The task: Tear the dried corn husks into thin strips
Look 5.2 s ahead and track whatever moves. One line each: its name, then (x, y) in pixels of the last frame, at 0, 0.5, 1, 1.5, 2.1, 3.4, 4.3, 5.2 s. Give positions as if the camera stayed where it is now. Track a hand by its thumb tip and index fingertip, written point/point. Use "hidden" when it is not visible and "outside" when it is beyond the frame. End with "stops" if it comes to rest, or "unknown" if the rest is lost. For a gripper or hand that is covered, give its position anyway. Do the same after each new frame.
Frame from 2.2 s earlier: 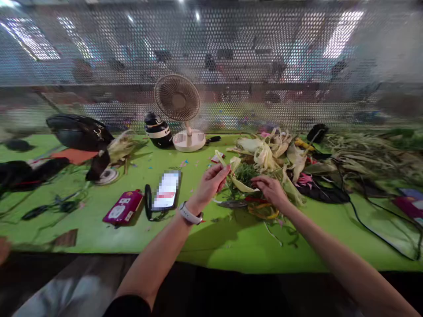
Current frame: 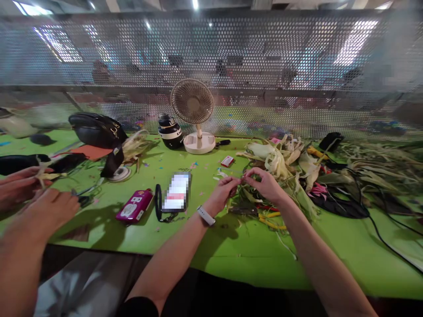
pale green corn husk strip: (242, 179) (243, 178) (244, 176) (241, 176) (243, 179) (243, 173) (249, 174) (245, 180)
left hand: (243, 180)/(238, 185) (241, 181)/(241, 183) (242, 180)/(243, 181) (241, 178)/(241, 179) (244, 181)/(240, 186) (247, 189)/(245, 190) (250, 182)/(241, 189) (248, 183)/(241, 191)
right hand: (244, 178)/(246, 181) (247, 172)/(249, 177) (248, 170)/(250, 174) (245, 175)/(245, 176) (244, 178)/(246, 182) (241, 177)/(242, 188) (248, 170)/(241, 178) (246, 172)/(244, 170)

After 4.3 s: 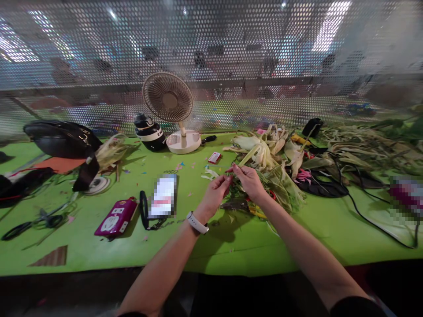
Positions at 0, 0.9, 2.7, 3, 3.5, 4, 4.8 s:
pale green corn husk strip: (235, 169) (232, 176) (226, 172) (227, 175) (224, 172) (225, 171) (226, 169)
right hand: (232, 166)/(227, 175) (231, 167)/(231, 166) (232, 173)/(235, 179) (227, 173)/(228, 178) (231, 170)/(230, 175) stops

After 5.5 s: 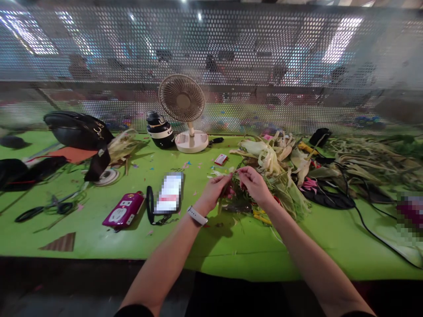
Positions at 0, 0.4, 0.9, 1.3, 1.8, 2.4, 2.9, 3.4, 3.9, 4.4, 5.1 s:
pale green corn husk strip: (235, 174) (230, 175) (234, 171) (232, 171) (232, 176) (237, 184) (236, 185) (237, 189) (238, 187) (239, 177) (240, 175)
left hand: (235, 175)/(233, 183) (228, 171)/(230, 176) (231, 175)/(231, 176) (229, 175)/(229, 180) (230, 180)/(229, 185) (235, 178)/(231, 188) (233, 178)/(233, 188) (230, 175)/(229, 183) (234, 176)/(232, 185) (233, 178)/(233, 182) (237, 185)/(233, 191)
right hand: (238, 173)/(237, 174) (234, 182)/(236, 180) (228, 192)/(228, 188) (233, 183)/(230, 184) (236, 180)/(235, 182) (237, 179)/(237, 176) (237, 183)/(237, 180) (239, 186)/(233, 182) (240, 181)/(231, 181) (241, 177)/(235, 178) (240, 179)/(239, 179)

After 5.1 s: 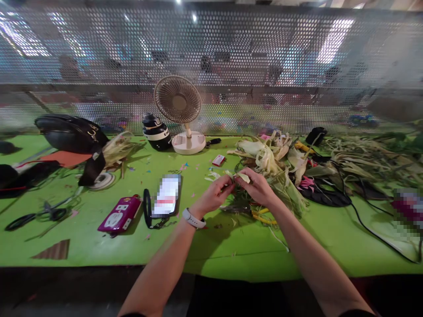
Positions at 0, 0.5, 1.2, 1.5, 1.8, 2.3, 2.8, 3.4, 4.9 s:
pale green corn husk strip: (238, 176) (233, 173) (238, 184) (236, 173) (235, 173) (230, 170) (231, 174) (237, 173) (236, 183)
left hand: (235, 186)/(231, 192) (234, 182)/(233, 184) (230, 180)/(233, 184) (237, 181)/(235, 183) (238, 183)/(235, 185) (233, 178)/(230, 178) (230, 176)/(227, 178) (237, 181)/(233, 184) (239, 185)/(233, 190)
right hand: (238, 180)/(236, 180) (240, 175)/(239, 178) (238, 179)/(234, 182) (238, 176)/(238, 181) (238, 176)/(237, 181) (241, 176)/(240, 167) (245, 172)/(243, 163) (238, 175)/(237, 174) (239, 181)/(238, 180)

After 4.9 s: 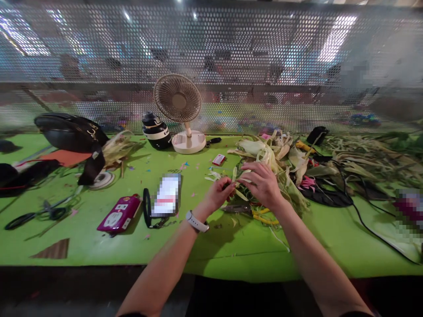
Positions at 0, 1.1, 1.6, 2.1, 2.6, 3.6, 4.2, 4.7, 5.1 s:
pale green corn husk strip: (236, 182) (237, 174) (242, 178) (232, 182) (237, 181) (240, 190) (242, 178) (239, 179) (238, 182)
left hand: (239, 185)/(233, 190) (237, 180)/(236, 188) (243, 186)/(241, 191) (239, 183)/(233, 183) (241, 188)/(237, 187) (239, 196)/(238, 192) (239, 184)/(233, 183) stops
right hand: (240, 181)/(238, 180) (244, 169)/(248, 174) (245, 169)/(248, 172) (237, 181)/(237, 182) (241, 184)/(244, 186) (236, 188)/(236, 191) (240, 181)/(239, 184) (240, 180)/(237, 181) (240, 181)/(241, 184)

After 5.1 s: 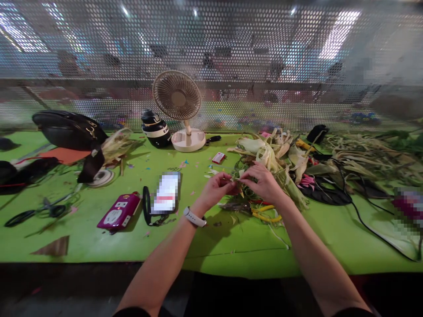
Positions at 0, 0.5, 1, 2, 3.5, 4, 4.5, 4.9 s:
pale green corn husk strip: (237, 180) (238, 176) (243, 174) (243, 180) (229, 171) (237, 173) (232, 173) (234, 175)
left hand: (239, 185)/(232, 182) (238, 184)/(240, 181) (239, 183)/(240, 181) (246, 192)/(246, 195) (234, 179)/(236, 175) (234, 178)/(235, 183) (235, 176)/(238, 178) (242, 183)/(238, 183)
right hand: (239, 180)/(240, 182) (241, 178)/(238, 174) (247, 166)/(241, 176) (241, 172)/(232, 172) (238, 170)/(237, 178) (244, 166)/(245, 174) (240, 170)/(239, 176) (240, 170)/(239, 175)

